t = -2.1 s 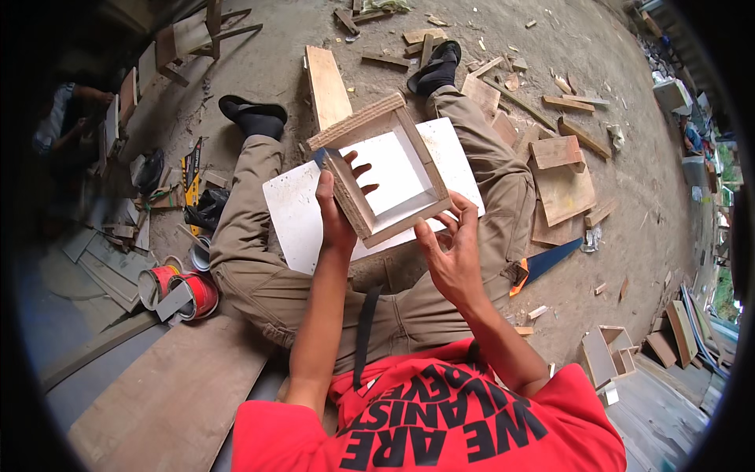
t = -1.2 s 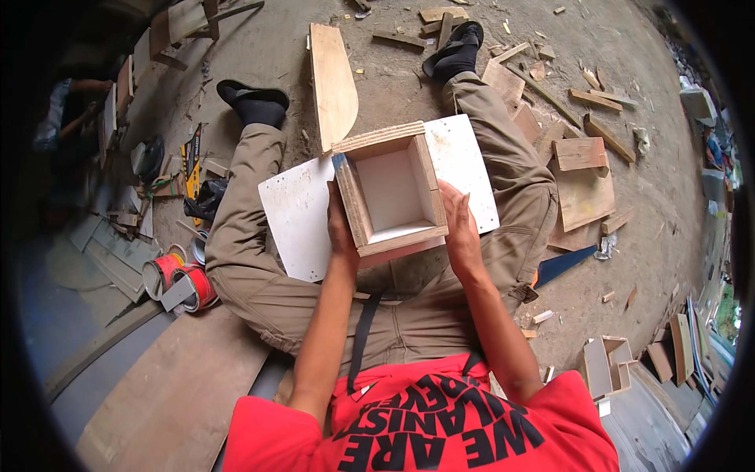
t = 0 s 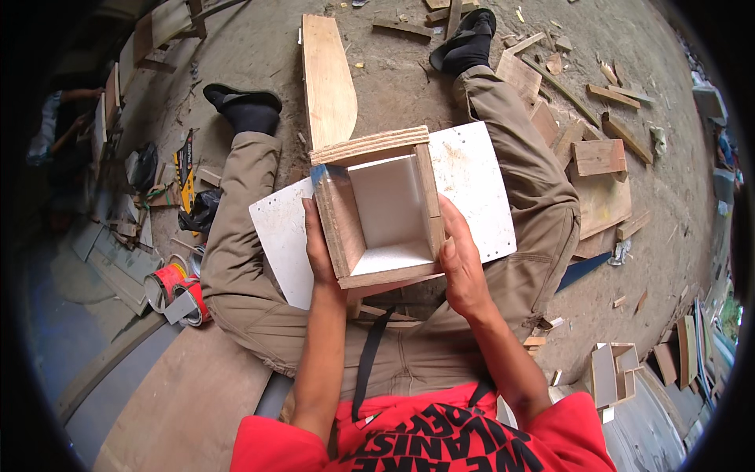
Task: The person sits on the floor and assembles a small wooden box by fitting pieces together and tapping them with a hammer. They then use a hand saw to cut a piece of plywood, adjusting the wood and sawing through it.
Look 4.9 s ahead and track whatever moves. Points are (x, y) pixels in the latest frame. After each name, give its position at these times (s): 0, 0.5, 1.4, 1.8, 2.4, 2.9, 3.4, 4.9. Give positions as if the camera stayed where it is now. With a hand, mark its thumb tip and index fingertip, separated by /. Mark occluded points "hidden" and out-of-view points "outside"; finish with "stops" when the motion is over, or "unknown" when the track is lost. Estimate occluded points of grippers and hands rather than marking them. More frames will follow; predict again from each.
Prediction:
square plywood box frame: (379, 210) (385, 201) (392, 213) (394, 208) (390, 225) (381, 219) (378, 223) (285, 273)
small white square panel: (387, 205) (385, 197) (392, 210) (393, 209) (391, 218) (383, 214) (383, 217) (420, 213)
left hand: (300, 203)/(338, 185) (314, 193)/(341, 176) (322, 189)/(340, 166) (354, 206)/(346, 178) (352, 227)/(342, 196) (339, 218)/(332, 191) (336, 231)/(332, 202) (235, 305)/(252, 268)
right hand: (444, 247)/(440, 195) (448, 227)/(444, 185) (445, 240)/(453, 186) (467, 224)/(462, 195) (433, 271)/(450, 222) (434, 271)/(437, 233) (435, 264)/(439, 232) (434, 257)/(437, 237)

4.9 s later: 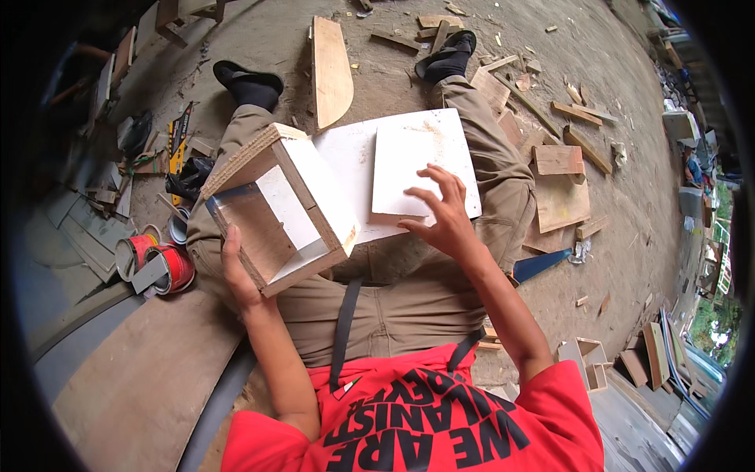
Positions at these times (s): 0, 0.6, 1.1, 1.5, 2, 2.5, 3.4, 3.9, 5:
square plywood box frame: (280, 209) (301, 211) (314, 212) (336, 208) (341, 184) (391, 170) (379, 185) (376, 182) (380, 179)
small white square panel: (402, 172) (405, 171) (417, 162) (358, 200) (358, 186) (376, 177) stops
left hand: (227, 230)/(247, 204) (249, 225)/(263, 205) (268, 222)/(274, 201) (296, 211)/(287, 186) (297, 183)/(299, 165) (308, 149)/(327, 135) (319, 176)/(338, 164) (319, 182)/(337, 165) (382, 241)/(356, 194)
right hand: (411, 214)/(415, 191) (398, 187)/(419, 120) (450, 163)/(452, 170) (408, 213)/(430, 190) (388, 211)/(416, 158) (434, 181)/(415, 168) (425, 185)/(414, 163) (424, 182)/(413, 160) (425, 182)/(419, 156)

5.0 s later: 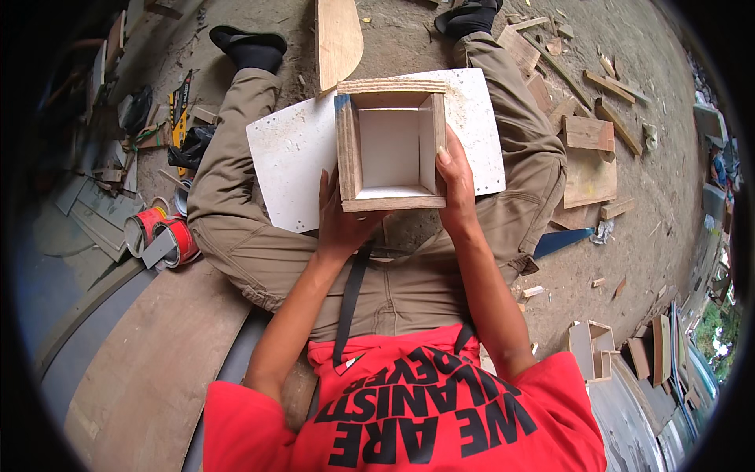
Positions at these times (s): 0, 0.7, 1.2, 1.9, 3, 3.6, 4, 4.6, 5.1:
square plywood box frame: (392, 146) (389, 147) (388, 146) (392, 144) (401, 142) (409, 140) (406, 141) stops
left hand: (393, 212)/(365, 161) (393, 209)/(363, 159) (398, 208)/(364, 153) (322, 127)/(354, 118) (327, 124)/(344, 114) (338, 124)/(345, 110) (329, 138)/(353, 118) (310, 136)/(343, 131) (325, 131)/(353, 128)
right hand: (442, 153)/(436, 121) (442, 154)/(432, 118) (438, 153)/(429, 122) (438, 149)/(439, 115) (452, 143)/(446, 120) (462, 140)/(454, 120) (459, 142)/(450, 123) stops

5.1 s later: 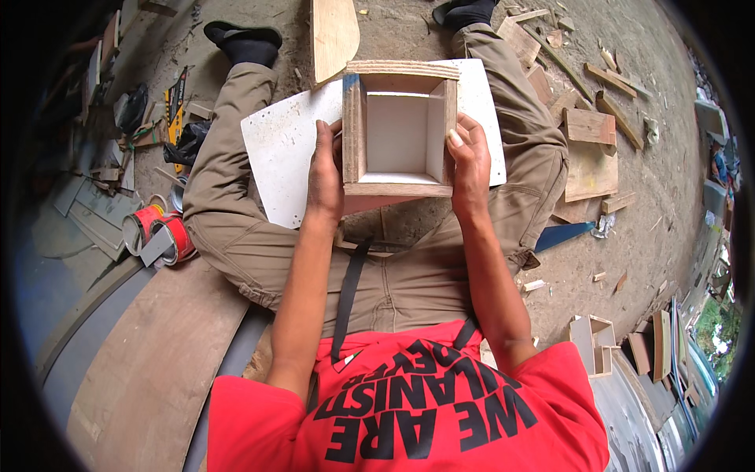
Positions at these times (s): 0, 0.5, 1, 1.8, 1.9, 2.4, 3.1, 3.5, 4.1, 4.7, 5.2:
left hand: (319, 124)/(349, 120) (331, 129)/(357, 123) (363, 137)/(356, 117) (356, 139)/(354, 118) (356, 139)/(354, 117) (364, 65)/(336, 26) (404, 76)/(394, 56) (398, 75)/(395, 56) (403, 79)/(400, 59) (406, 83)/(405, 61) (411, 75)/(407, 68)
right hand: (453, 134)/(450, 115) (454, 134)/(448, 114) (454, 134)/(446, 104) (459, 133)/(443, 102) (460, 132)/(444, 102) (432, 196)/(450, 154) (410, 198)/(437, 152) (412, 194)/(437, 149) (411, 193)/(433, 150) (418, 194)/(436, 153) (426, 197)/(432, 169)

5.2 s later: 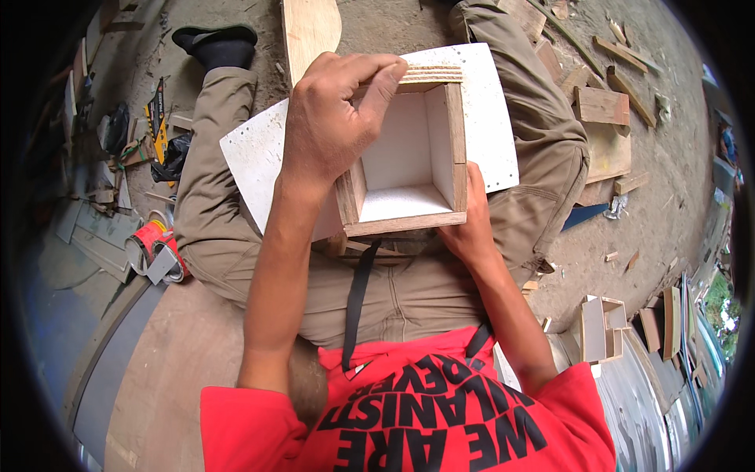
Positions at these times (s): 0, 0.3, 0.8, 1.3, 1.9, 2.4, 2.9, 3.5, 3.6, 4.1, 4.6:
square plywood box frame: (399, 149) (397, 144) (392, 136) (397, 142) (402, 141) (395, 135) (392, 135) (391, 144) (391, 146) (395, 136) (412, 145)
left hand: (401, 74)/(397, 63) (342, 46)/(341, 34) (340, 51)/(350, 39) (323, 93)/(355, 72) (344, 105)/(361, 69) (343, 98)/(351, 60) (334, 94)/(337, 53) (358, 117)/(324, 79) (378, 132)/(315, 78) (430, 227)/(401, 77) (413, 211)/(388, 80)
right hand: (430, 202)/(435, 172) (422, 199)/(434, 163) (413, 201)/(432, 158) (425, 199)/(437, 163) (424, 199)/(437, 165) (467, 194)/(480, 127) (450, 163)/(452, 121) (451, 168)/(455, 130) (450, 170)/(456, 131) (443, 168)/(449, 134) (600, 187)/(594, 181)

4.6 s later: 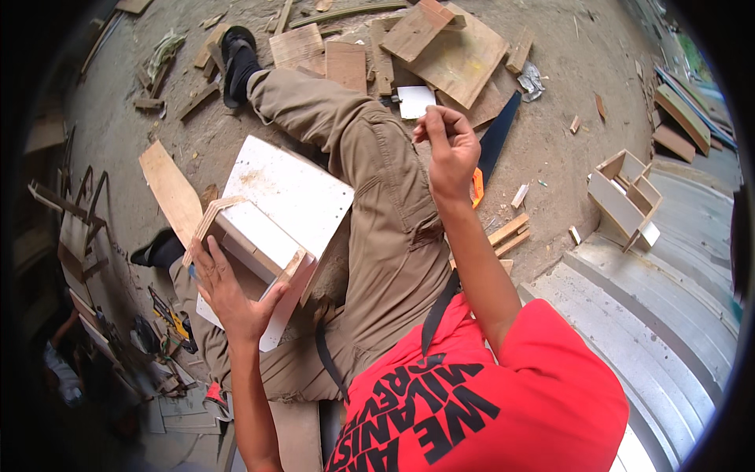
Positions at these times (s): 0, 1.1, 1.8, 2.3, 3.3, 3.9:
square plywood box frame: (250, 254) hidden (253, 263) (235, 262) (238, 258) (242, 252)
small metal nail: hidden hidden hidden (359, 129) hidden (234, 216)
right hand: (424, 116)/(419, 115) (409, 156)/(421, 148) (456, 149)/(460, 149) (380, 137)/(369, 125) (247, 210)/(250, 208) (254, 217)/(260, 213)

